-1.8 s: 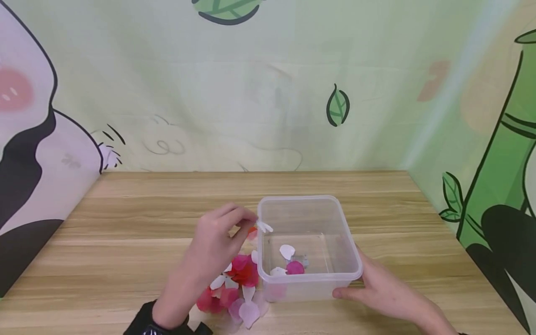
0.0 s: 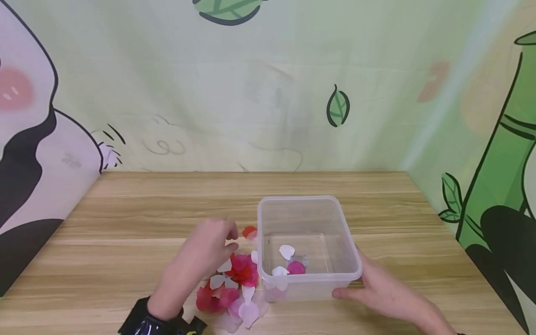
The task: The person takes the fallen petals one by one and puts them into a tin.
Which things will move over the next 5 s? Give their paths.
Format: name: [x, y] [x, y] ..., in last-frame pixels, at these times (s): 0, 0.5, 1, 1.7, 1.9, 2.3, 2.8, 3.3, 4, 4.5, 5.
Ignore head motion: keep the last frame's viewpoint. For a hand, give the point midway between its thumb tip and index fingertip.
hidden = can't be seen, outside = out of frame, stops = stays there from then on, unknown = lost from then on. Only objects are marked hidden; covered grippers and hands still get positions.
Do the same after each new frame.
white petal: [224, 265] [228, 264] [228, 263] [228, 261] [228, 260] [230, 245] [234, 224] [250, 215] [294, 289] stops
left hand: [237, 238] [231, 257] [233, 260] [232, 258] [231, 254] [236, 247] [237, 218] [249, 212] [274, 235] [268, 230] [253, 232]

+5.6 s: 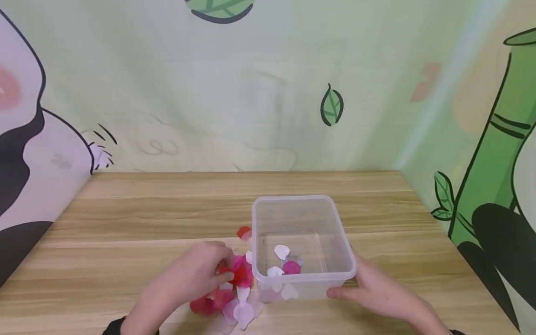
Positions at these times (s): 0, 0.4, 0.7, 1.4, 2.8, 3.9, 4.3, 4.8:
rose-pink petal: [223, 298] [223, 298] [227, 297] [227, 297] [237, 260] [271, 240] [278, 247] [271, 271]
left hand: [233, 268] [226, 284] [225, 285] [225, 286] [238, 257] [263, 241] [270, 244] [265, 236]

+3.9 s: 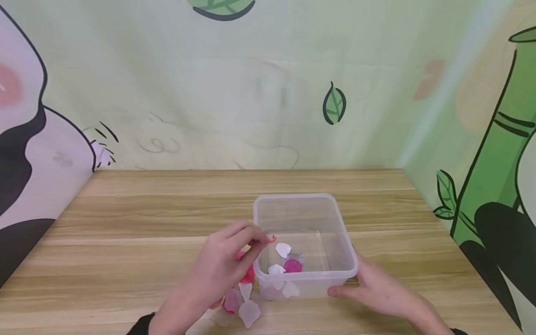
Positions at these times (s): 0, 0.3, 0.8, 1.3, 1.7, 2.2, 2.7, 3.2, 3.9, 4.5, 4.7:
rose-pink petal: [272, 238] [280, 246] [272, 269] stops
pale lilac petal: [249, 314] [249, 314] [249, 314] [249, 314] [249, 314] [249, 314] [249, 314] [247, 311] [246, 310] [241, 298] [239, 285]
left hand: [265, 240] [271, 243] [267, 235] [253, 229] [245, 240] [245, 274] [248, 294] [245, 293] [245, 293] [237, 283] [237, 274]

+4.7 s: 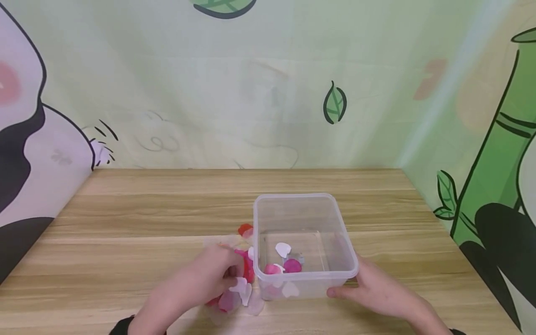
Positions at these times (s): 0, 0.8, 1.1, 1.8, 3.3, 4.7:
pale lilac petal: [239, 285] [245, 231] [261, 241] [282, 289] stops
left hand: [237, 273] [240, 229] [254, 235] [263, 240] [226, 250] [217, 264]

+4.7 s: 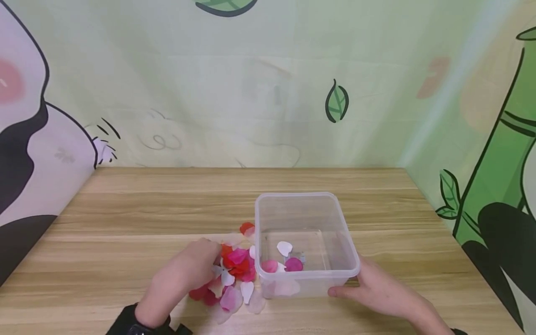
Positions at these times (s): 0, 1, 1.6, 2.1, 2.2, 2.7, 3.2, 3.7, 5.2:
bluish-white double petal: [224, 274] [217, 265] [226, 233] [239, 212] [243, 212] [271, 236] [271, 285] stops
left hand: [219, 263] [213, 250] [217, 229] [228, 216] [232, 218] [255, 232] [252, 229] [239, 238] [234, 246]

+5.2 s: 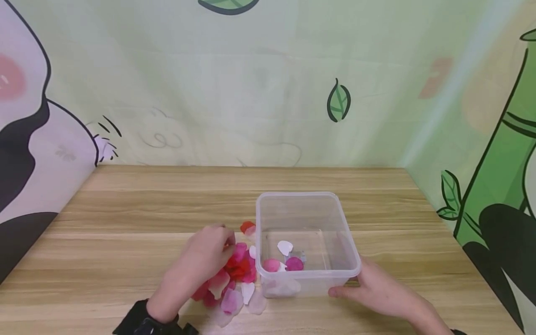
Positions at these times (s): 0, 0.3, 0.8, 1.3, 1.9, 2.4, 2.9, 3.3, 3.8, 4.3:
magenta petal: [240, 251] [238, 246] [243, 232] [256, 227] [272, 243] [272, 266] stops
left hand: [235, 245] [233, 238] [235, 227] [246, 222] [262, 233] [254, 229] [241, 240] [239, 248] [240, 255] [241, 257]

